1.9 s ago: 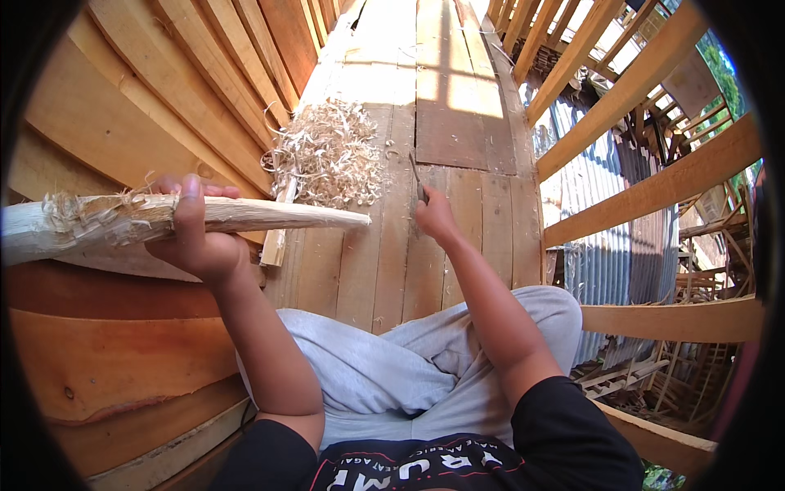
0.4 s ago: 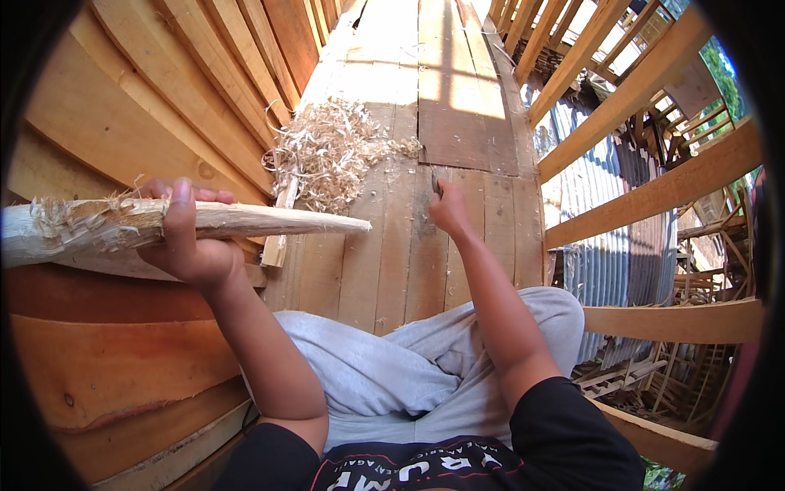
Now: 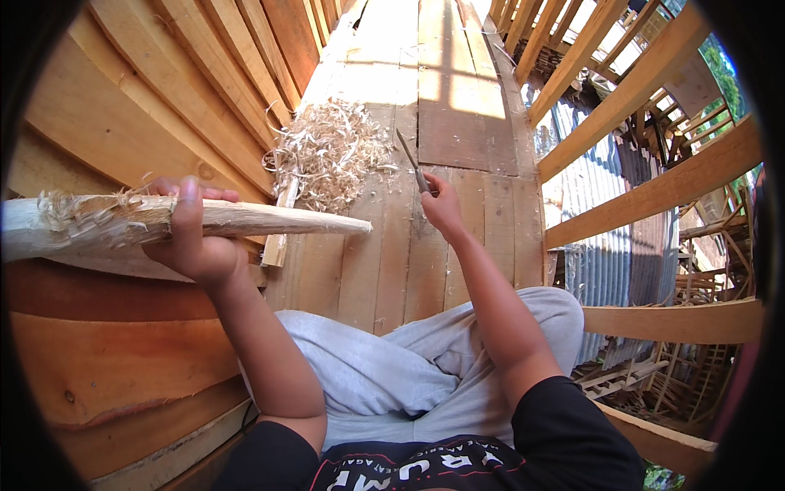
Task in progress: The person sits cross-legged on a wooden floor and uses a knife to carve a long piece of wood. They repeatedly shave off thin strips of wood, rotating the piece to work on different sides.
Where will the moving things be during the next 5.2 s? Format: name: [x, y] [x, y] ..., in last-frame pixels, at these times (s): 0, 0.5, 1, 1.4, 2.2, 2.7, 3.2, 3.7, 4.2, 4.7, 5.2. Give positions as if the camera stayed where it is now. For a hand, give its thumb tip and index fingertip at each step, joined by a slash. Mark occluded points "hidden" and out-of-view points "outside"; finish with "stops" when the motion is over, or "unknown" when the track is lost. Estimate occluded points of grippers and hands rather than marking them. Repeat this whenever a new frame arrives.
long tapered wooden stick: [184, 218] [187, 211] [188, 217] [190, 220] [199, 210] [217, 196] [210, 189] [200, 120] [204, 84] [178, 88] [181, 113]
carving knife: [413, 164] [354, 201] [349, 222] [330, 227] [354, 203] [373, 205] [368, 205] [345, 169] [370, 185] [337, 170] [372, 197]
left hand: [185, 183]/[178, 188] [202, 192]/[172, 171] [192, 230]/[181, 171] [197, 245]/[184, 163] [182, 176]/[190, 170] [192, 168]/[202, 170] [209, 156]/[222, 167] [268, 106]/[270, 122] [278, 83]/[272, 88] [254, 88]/[247, 97] [263, 117]/[251, 119]
right hand: [423, 189]/[423, 177] [370, 226]/[377, 221] [358, 225]/[367, 245] [351, 227]/[360, 245] [368, 214]/[370, 226] [384, 211]/[383, 230] [374, 211]/[377, 230] [360, 198]/[357, 211] [376, 204]/[376, 228] [351, 193]/[349, 222] [377, 206]/[386, 227]

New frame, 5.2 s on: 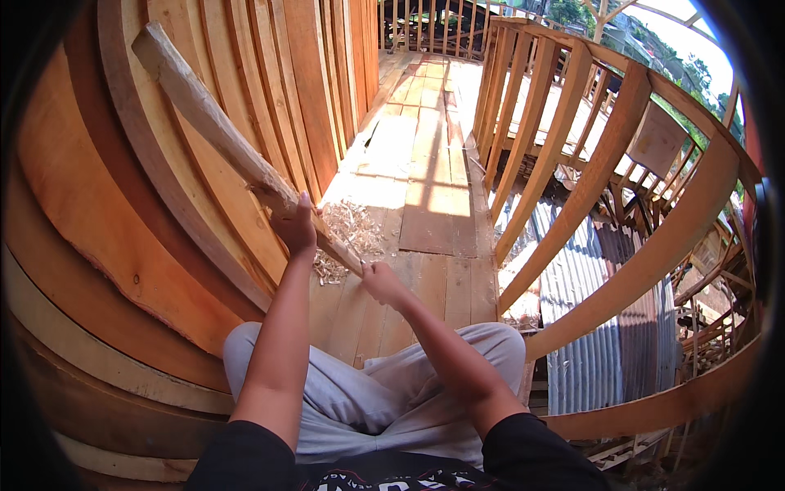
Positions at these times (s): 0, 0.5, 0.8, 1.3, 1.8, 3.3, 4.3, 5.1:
long tapered wooden stick: [264, 180] [261, 219] [249, 230] [263, 226] [275, 228] [275, 224] [273, 230] [279, 225]
carving knife: [359, 258] [333, 245] [328, 262] [336, 259] [339, 264] [348, 261] [365, 271] [377, 280]
left hand: [305, 195]/[297, 196] [298, 213]/[282, 212] [259, 211]/[261, 221] [278, 210]/[282, 221] [285, 210]/[289, 226] [284, 205]/[290, 219] [265, 217]/[274, 220] [280, 215]/[284, 219]
right hand: [362, 262]/[367, 280] [344, 257]/[348, 278] [339, 269]/[345, 287] [345, 265]/[349, 283] [347, 267]/[350, 287] [361, 273]/[369, 294] [375, 283]/[383, 302] [383, 287]/[388, 305]

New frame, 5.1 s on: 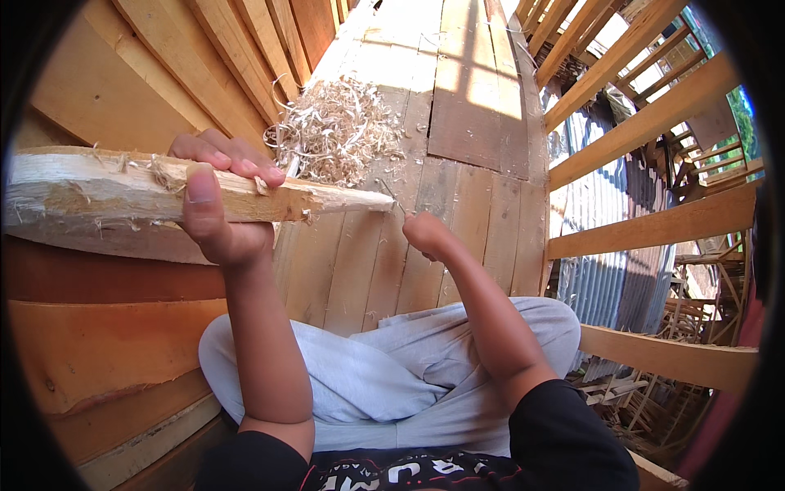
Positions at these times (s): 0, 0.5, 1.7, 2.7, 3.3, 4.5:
long tapered wooden stick: [202, 194] [206, 198] [193, 188] [203, 196] [220, 186] [197, 185]
carving knife: [396, 203] [346, 181] [375, 185] [384, 202] [375, 198] [354, 198]
left hand: [196, 176]/[216, 166] [164, 165]/[190, 169] [185, 154]/[214, 166] [159, 185]/[191, 164] [202, 144]/[199, 142] [223, 163]/[201, 148]
right hand: [406, 216]/[411, 239] [374, 203]/[387, 229] [385, 196]/[397, 226] [391, 209]/[399, 225] [388, 209]/[397, 227] [365, 209]/[374, 230]

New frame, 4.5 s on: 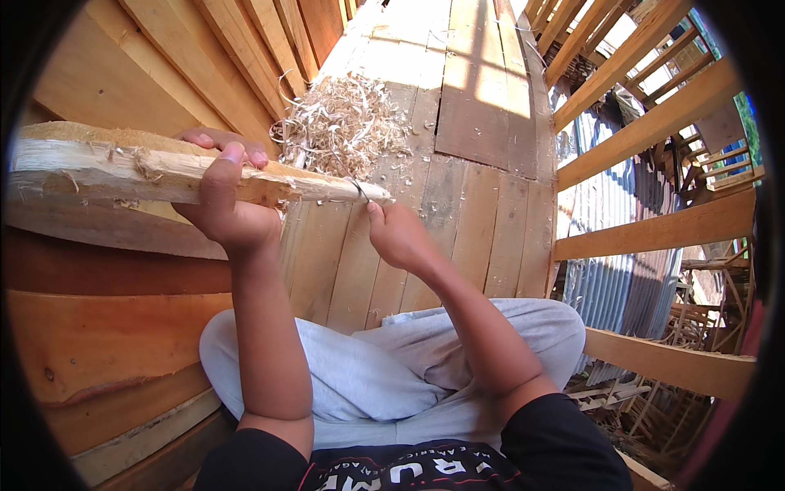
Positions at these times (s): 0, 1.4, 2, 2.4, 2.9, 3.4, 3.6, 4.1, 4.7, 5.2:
long tapered wooden stick: [202, 177] [215, 161] [221, 167] [223, 163] [228, 160] [230, 161] [221, 162] [196, 160] [116, 197] [129, 164]
carving knife: [363, 195] [382, 184] [386, 196] [388, 199] [390, 199] [394, 195] [401, 220] [399, 217] [417, 204] [420, 215]
left hand: [229, 155]/[207, 140] [254, 136]/[232, 132] [263, 142]/[239, 134] [271, 139]/[249, 136] [277, 139]/[250, 130] [285, 137]/[265, 131] [270, 140]/[251, 133] [237, 139]/[216, 133] [159, 170]/[139, 170] [182, 162]/[161, 157]
right hand: [374, 206]/[383, 228] [394, 214]/[399, 228] [393, 220]/[398, 230] [393, 222]/[398, 232] [392, 215]/[397, 224] [398, 212]/[401, 222] [400, 227]/[406, 237] [407, 237]/[412, 245] [424, 233]/[432, 229] [426, 243]/[439, 238]

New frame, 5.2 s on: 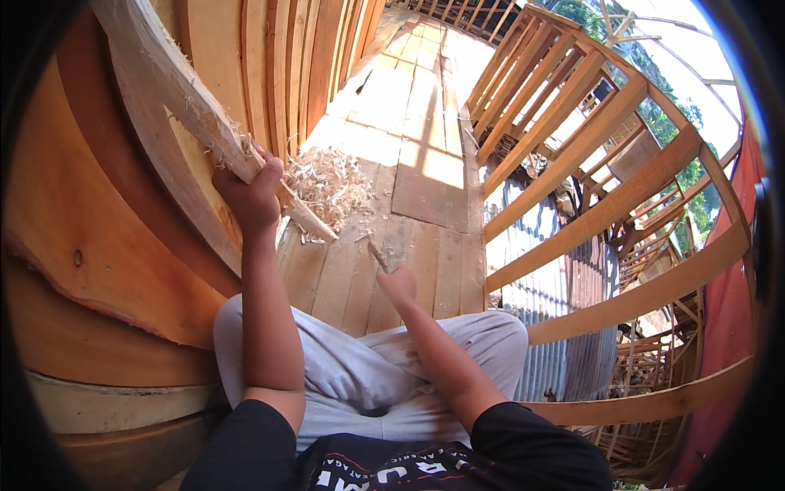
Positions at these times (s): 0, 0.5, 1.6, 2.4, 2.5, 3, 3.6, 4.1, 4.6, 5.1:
long tapered wooden stick: [231, 145] [248, 134] [319, 125] [300, 173] [303, 173] [330, 153] [310, 174] [327, 173] [328, 169] [324, 163]
carving knife: [379, 258] [363, 227] [388, 240] [384, 245] [382, 238] [381, 243] [364, 222] [380, 223] [385, 236] [389, 244]
left hand: [272, 160]/[259, 151] [285, 160]/[276, 148] [346, 186]/[333, 169] [339, 172]/[330, 171] [338, 169]/[327, 170] [346, 143]/[333, 142] [341, 160]/[318, 161] [352, 153]/[324, 158] [350, 149]/[334, 160] [343, 147]/[328, 155]
right hand: [384, 278]/[393, 277] [367, 251]/[374, 251] [395, 259]/[397, 259] [385, 249]/[385, 256] [383, 249]/[381, 260] [383, 249]/[382, 270] [378, 239]/[373, 258] [384, 237]/[381, 259] [389, 244]/[382, 262] [391, 249]/[387, 265]

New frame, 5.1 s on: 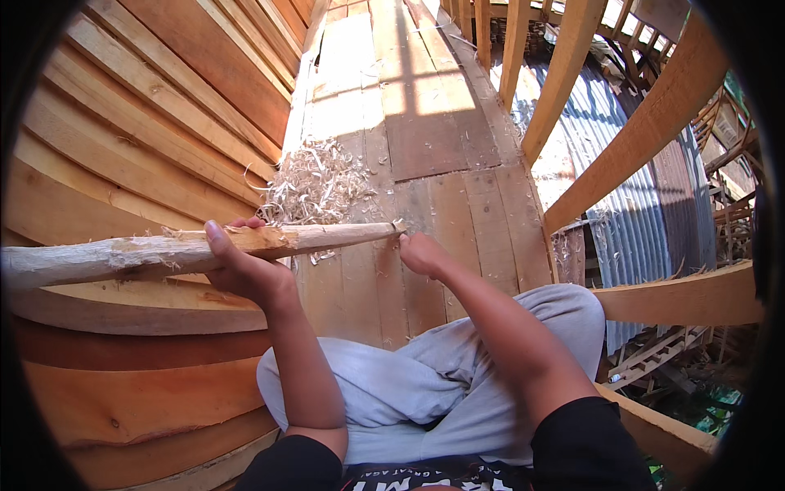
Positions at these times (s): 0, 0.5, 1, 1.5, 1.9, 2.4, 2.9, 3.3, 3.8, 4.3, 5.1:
long tapered wooden stick: [208, 249] [201, 264] [210, 264] [230, 256] [229, 253] [229, 257] [221, 262] [219, 259] [224, 248] stops
carving knife: [396, 230] [367, 241] [347, 244] [394, 236] [389, 223] [388, 233] [399, 239] [404, 243] [406, 242] [403, 242] [412, 252]
left hand: [206, 225]/[219, 226] [206, 249]/[222, 241] [200, 251]/[217, 245] [207, 237]/[228, 234] [199, 236]/[214, 235] [211, 242]/[225, 234] [213, 246]/[229, 238] [227, 235]/[236, 230] [231, 223]/[246, 226] [240, 226]/[251, 226] [242, 225]/[245, 222]
right hand: [399, 236]/[407, 252] [371, 243]/[385, 261] [361, 249]/[373, 264] [398, 242]/[406, 258] [401, 240]/[410, 264] [398, 244]/[410, 267] [417, 246]/[432, 262] [416, 253]/[436, 269] [421, 256]/[431, 269] [407, 246]/[424, 262] [421, 260]/[435, 274]

